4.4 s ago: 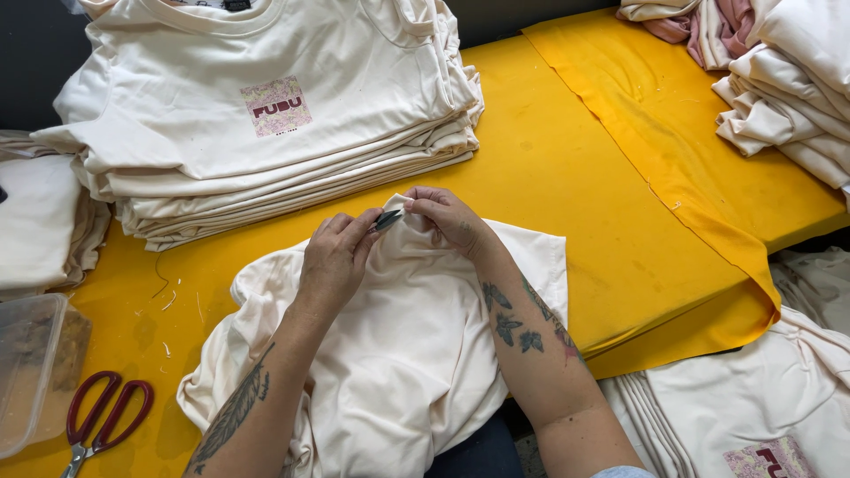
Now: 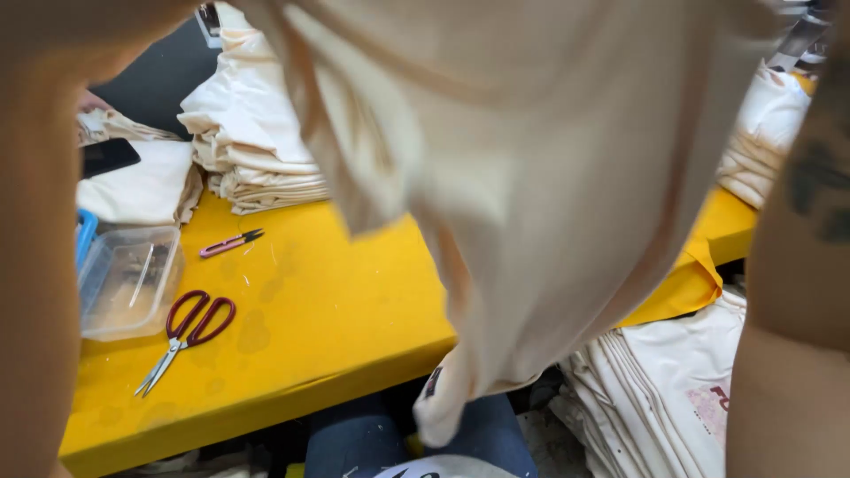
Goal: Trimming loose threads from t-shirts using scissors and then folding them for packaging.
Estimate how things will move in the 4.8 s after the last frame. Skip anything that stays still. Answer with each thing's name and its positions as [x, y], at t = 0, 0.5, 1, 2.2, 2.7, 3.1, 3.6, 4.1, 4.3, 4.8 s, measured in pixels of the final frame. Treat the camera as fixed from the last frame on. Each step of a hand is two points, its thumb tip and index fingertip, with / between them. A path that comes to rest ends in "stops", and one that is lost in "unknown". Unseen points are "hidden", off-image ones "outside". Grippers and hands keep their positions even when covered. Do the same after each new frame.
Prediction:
cream t-shirt: hidden hidden [392, 344] [401, 297] [404, 300] [402, 299] [401, 300] [397, 286] [397, 291] [402, 291]

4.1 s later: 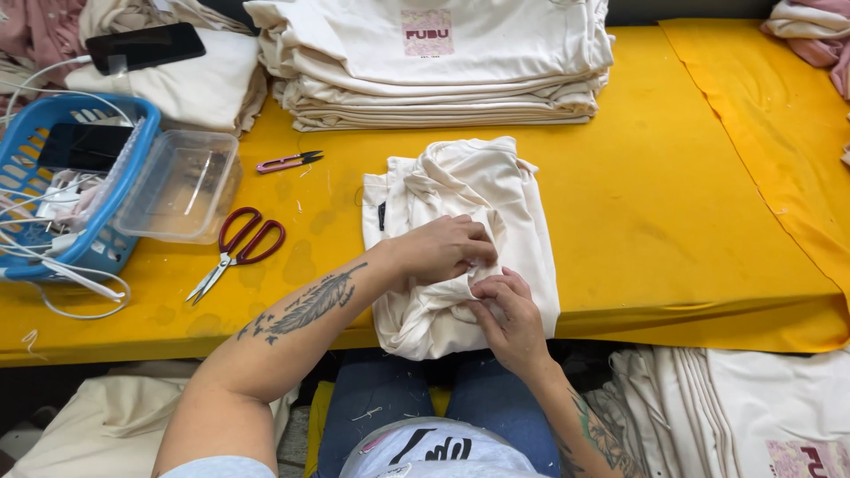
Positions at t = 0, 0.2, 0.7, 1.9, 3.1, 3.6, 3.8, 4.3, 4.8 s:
cream t-shirt: [462, 239] [461, 244] [463, 247] [454, 150] [774, 155] stops
cream t-shirt: [784, 418] [784, 418] [784, 418] [784, 418] outside outside [742, 407] [396, 328] [496, 109]
left hand: [473, 264]/[492, 262] [478, 259]/[490, 257] [470, 204]/[482, 198] [481, 49]/[474, 52] [524, 379]/[546, 370] [611, 404]/[607, 374] unknown
right hand: [468, 300]/[473, 294] [469, 300]/[476, 291] [497, 297]/[515, 276] [750, 214]/[776, 204] outside [671, 377]/[667, 365] [684, 437]/[662, 395] [588, 396]/[580, 404] [636, 183]/[647, 165]

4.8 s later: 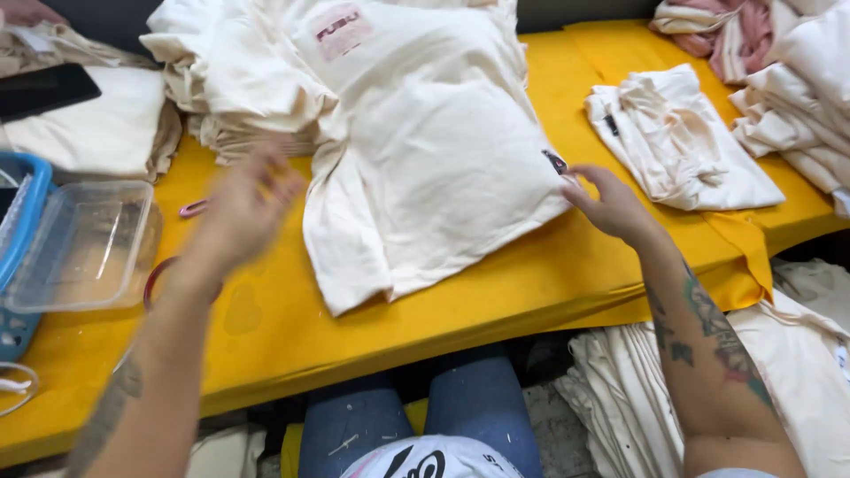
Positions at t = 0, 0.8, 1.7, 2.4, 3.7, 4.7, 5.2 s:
cream t-shirt: [412, 146] [401, 168] [412, 169] [413, 177] [410, 172] [412, 178] [394, 135]
left hand: [300, 172]/[282, 138] [232, 234]/[237, 225] [256, 280]/[252, 279] [352, 291]/[349, 282] [313, 283]/[309, 279] [226, 304]/[227, 294] [211, 275]/[194, 266]
right hand: [565, 182]/[572, 163] [580, 252]/[577, 244] [571, 224]/[582, 230] [463, 284]/[471, 273] [479, 411]/[475, 395] [601, 213]/[594, 212] [590, 157]/[585, 154]

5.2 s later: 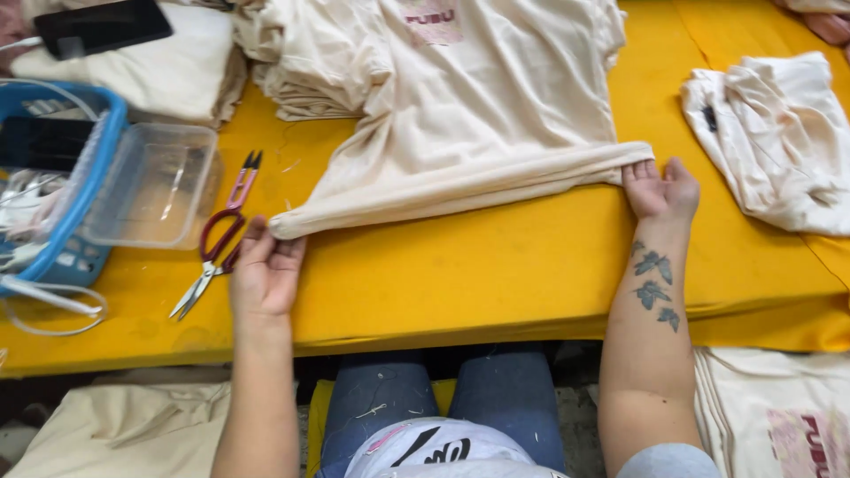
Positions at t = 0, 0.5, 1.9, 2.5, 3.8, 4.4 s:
cream t-shirt: [471, 106] [473, 103] [476, 119] stops
red-handled scissors: [215, 259] [215, 259] [246, 251] [249, 245] [266, 293] [267, 299]
left hand: [270, 232]/[255, 221] [273, 238]/[278, 217] [252, 259]/[232, 245] [265, 271]/[258, 233] [243, 315]/[253, 278] [247, 320]/[257, 285]
right hand: [683, 151]/[676, 148] [578, 207]/[577, 209] [388, 240]/[401, 222] [387, 243]/[398, 224] [397, 243]/[401, 226] [398, 242]/[402, 227]

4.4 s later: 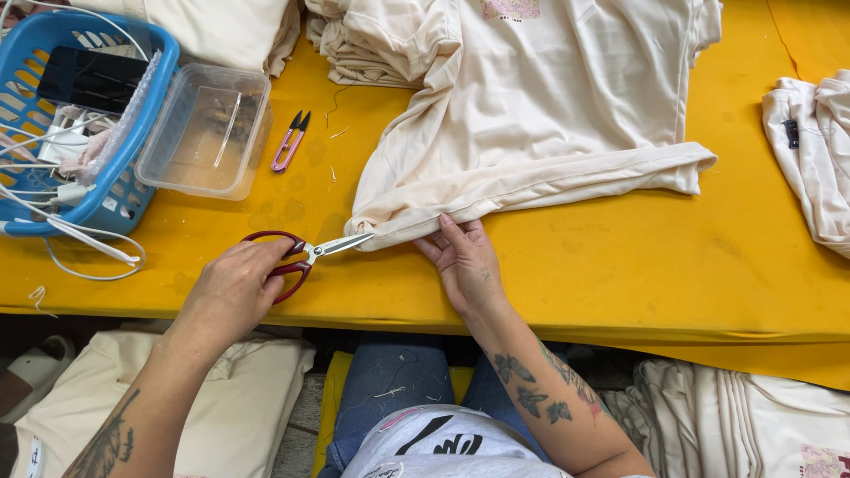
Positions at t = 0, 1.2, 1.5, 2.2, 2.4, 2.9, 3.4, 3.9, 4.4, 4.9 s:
red-handled scissors: [300, 256] [368, 217] [366, 225] [372, 226] [373, 227] [375, 223] [388, 214] [390, 213] [396, 209] [408, 209]
left hand: [280, 275]/[293, 241] [353, 244]/[359, 199] [344, 250]/[356, 207] [347, 250]/[362, 211] [346, 248]/[361, 213] [345, 247]/[357, 213] [362, 239]/[376, 198] [360, 239]/[375, 204] [370, 234]/[385, 193] [377, 229]/[392, 198]
right hand: [442, 215]/[446, 200] [431, 221]/[443, 201] [428, 220]/[440, 203] [429, 222]/[438, 205] [429, 220]/[437, 204] [447, 209]/[455, 198] [440, 216]/[450, 204] [447, 211]/[450, 201] [465, 206]/[474, 194] [460, 211]/[469, 199]

